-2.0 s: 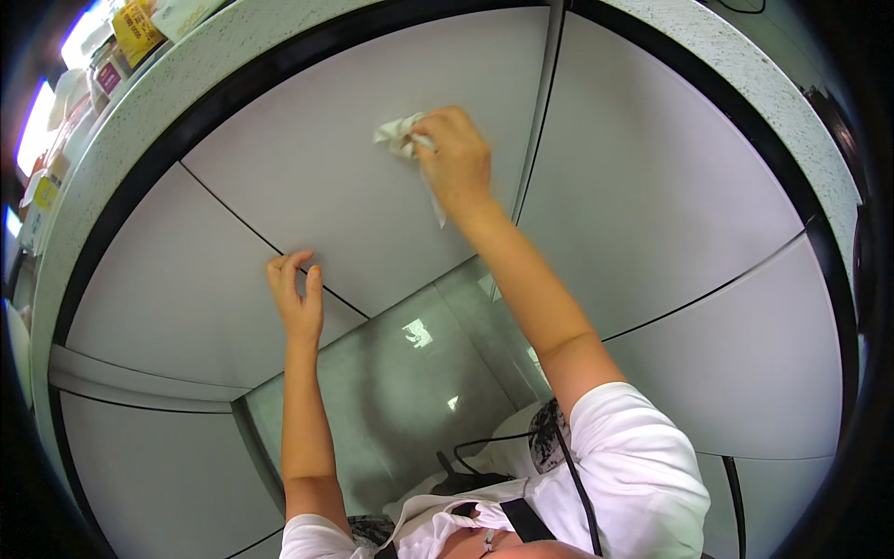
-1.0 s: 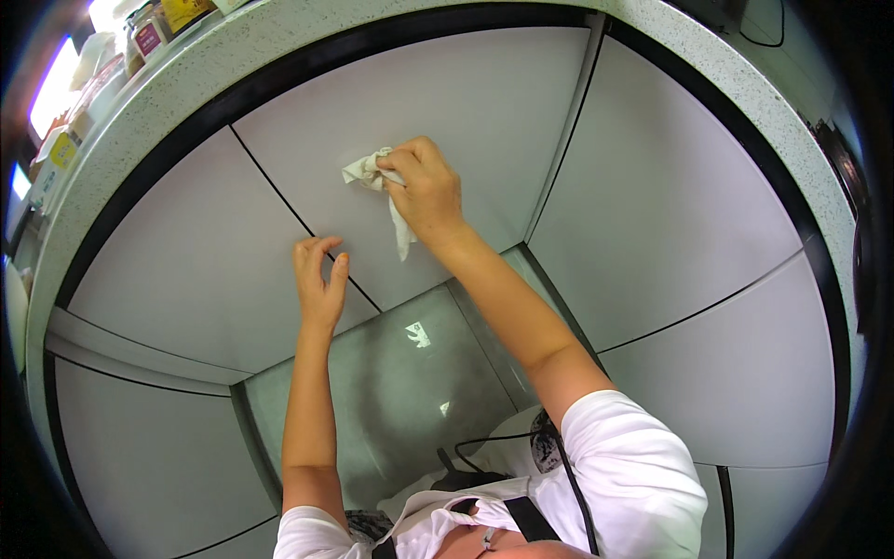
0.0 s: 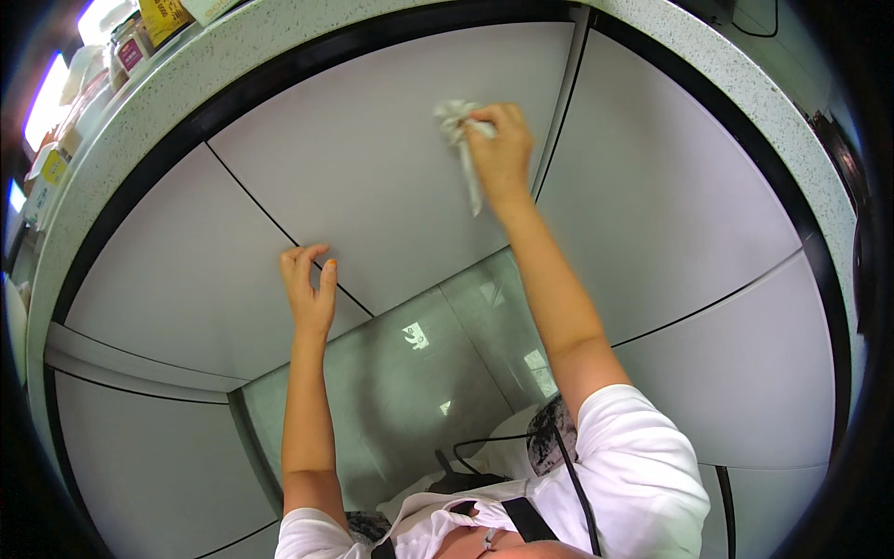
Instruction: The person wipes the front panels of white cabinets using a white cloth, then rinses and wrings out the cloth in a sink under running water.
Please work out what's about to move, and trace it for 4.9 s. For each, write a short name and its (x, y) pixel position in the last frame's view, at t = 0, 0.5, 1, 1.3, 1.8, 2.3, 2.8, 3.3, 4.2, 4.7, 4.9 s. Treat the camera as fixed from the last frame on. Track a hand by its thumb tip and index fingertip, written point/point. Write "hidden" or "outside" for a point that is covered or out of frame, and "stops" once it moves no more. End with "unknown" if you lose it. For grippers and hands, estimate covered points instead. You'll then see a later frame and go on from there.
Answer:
white cloth: (458, 126) (439, 132) (442, 137) (525, 124) (384, 121) (376, 260) (351, 125) (422, 258) (458, 132) (452, 145) (450, 133)
right hand: (468, 124)/(478, 117) (457, 127)/(467, 121) (454, 133)/(463, 126) (532, 117)/(538, 111) (402, 121)/(398, 109) (377, 279)/(351, 282) (340, 170)/(313, 156) (433, 275)/(410, 276) (463, 121)/(472, 105) (456, 155)/(461, 120) (447, 137)/(452, 108)

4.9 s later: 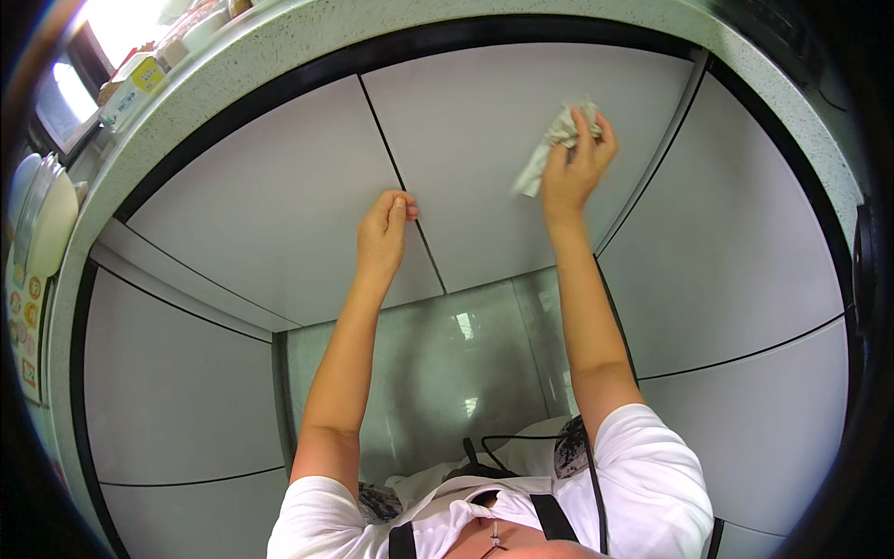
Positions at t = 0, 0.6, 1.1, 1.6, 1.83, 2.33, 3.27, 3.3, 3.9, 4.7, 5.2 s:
white cloth: (562, 134) (523, 68) (663, 95) (486, 178) (495, 179) (465, 197) (468, 172) (477, 162) (399, 91) (430, 83) (636, 98)
right hand: (558, 137)/(568, 113) (529, 86)/(515, 64) (665, 91)/(671, 67) (482, 198)/(477, 189) (501, 197)/(494, 190) (478, 190)/(478, 187) (473, 183)/(465, 178) (487, 169)/(479, 163) (404, 129)/(387, 116) (450, 81)/(425, 53) (657, 78)/(660, 59)

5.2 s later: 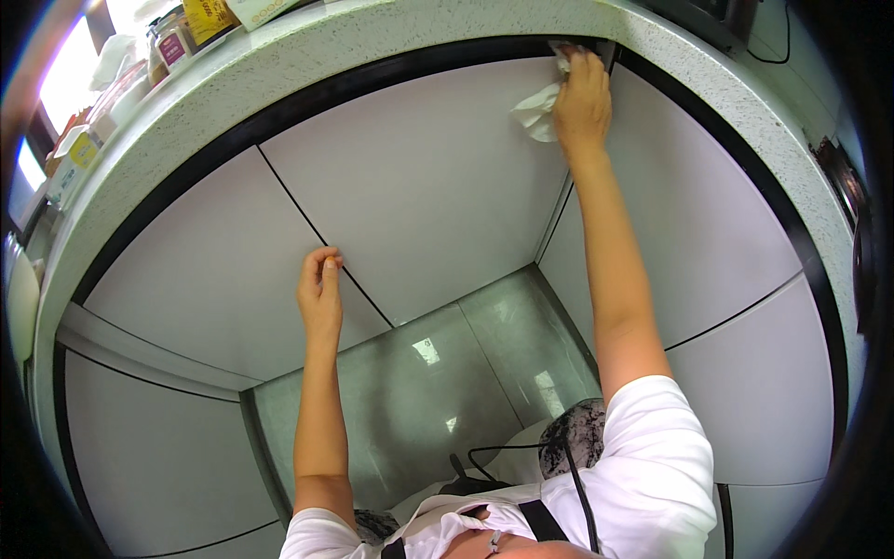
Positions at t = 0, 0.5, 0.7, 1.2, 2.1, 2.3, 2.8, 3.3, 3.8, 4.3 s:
white cloth: (546, 101) (567, 109) (559, 135) (529, 192) (508, 235) (501, 231) (493, 265) (493, 266) (443, 292) (374, 321)
left hand: (329, 259)/(336, 253) (334, 258)/(338, 251) (339, 260)/(342, 252) (339, 261)/(341, 256) (356, 285)/(358, 279) (352, 282)/(353, 276) (361, 291)/(361, 288) (367, 341)/(369, 339) (369, 394)/(377, 394) (365, 392)/(375, 391)
right hand: (566, 76)/(566, 56) (588, 80)/(593, 68) (576, 105)/(586, 87) (547, 167)/(555, 159) (526, 220)/(532, 218) (519, 216)/(528, 215) (511, 238)/(521, 237) (500, 247)/(499, 245) (451, 266)/(445, 263) (382, 303)/(376, 303)

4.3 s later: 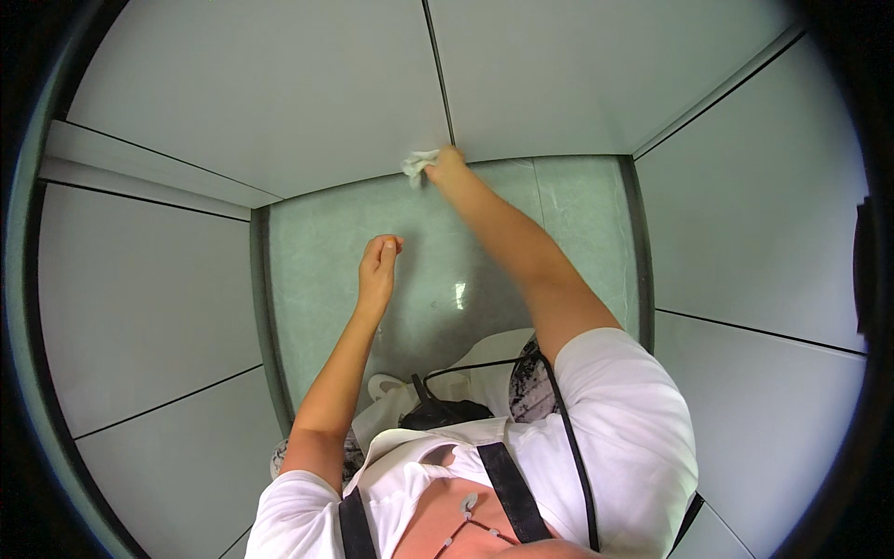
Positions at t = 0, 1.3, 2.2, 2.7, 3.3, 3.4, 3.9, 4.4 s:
white cloth: (420, 164) (515, 180) (615, 84) (645, 81) outside outside outside outside
left hand: (388, 238)/(398, 241) (406, 220)/(414, 224) (400, 54)/(416, 53) (413, 53)/(424, 48) (416, 54)/(425, 48) (418, 52)/(427, 47) (407, 46)/(420, 41) (415, 48)/(427, 41)
right hand: (436, 147)/(429, 146) (520, 166)/(526, 169) (627, 68)/(654, 75) (638, 82)/(671, 67) outside outside unknown

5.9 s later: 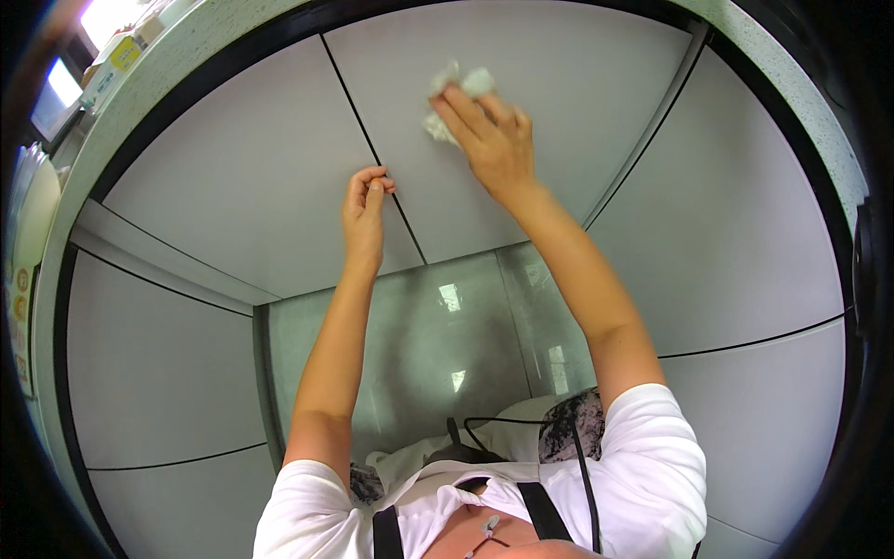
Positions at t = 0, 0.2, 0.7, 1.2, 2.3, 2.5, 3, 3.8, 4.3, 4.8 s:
white cloth: (454, 95) (417, 62) (452, 102) (444, 145) (464, 185) (454, 155) (450, 145) (434, 109) (463, 217) (461, 222)
right hand: (460, 126)/(444, 103) (425, 101)/(402, 74) (455, 136)/(438, 109) (450, 170)/(435, 147) (469, 206)/(454, 189) (462, 182)/(446, 160) (456, 170)/(443, 145) (443, 138)/(427, 108) (468, 232)/(458, 218) (467, 234)/(455, 217)

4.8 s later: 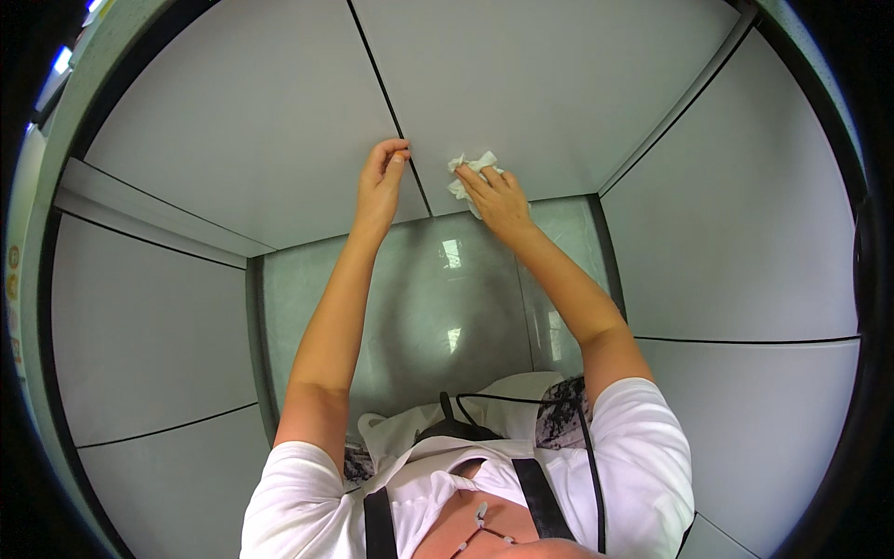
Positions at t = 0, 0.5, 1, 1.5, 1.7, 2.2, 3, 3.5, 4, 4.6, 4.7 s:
white cloth: (471, 176) (467, 174) (469, 189) (471, 172) (471, 97) (434, 167) (449, 191) (440, 192) (431, 181) (422, 151) (419, 146)
left hand: (400, 154)/(407, 145) (404, 157)/(410, 145) (404, 159)/(409, 147) (399, 162)/(405, 152) (403, 162)/(409, 153) (397, 173)/(403, 162) (400, 171)/(407, 162) (396, 173)/(403, 164) stops
right hand: (477, 189)/(466, 170) (472, 188)/(460, 168) (474, 200)/(463, 183) (487, 162)/(494, 148) (490, 93)/(495, 76) (439, 175)/(428, 170) (452, 175)/(467, 181) (445, 175)/(457, 185) (435, 161)/(447, 172) (428, 140)/(440, 152) (427, 134)/(440, 146)

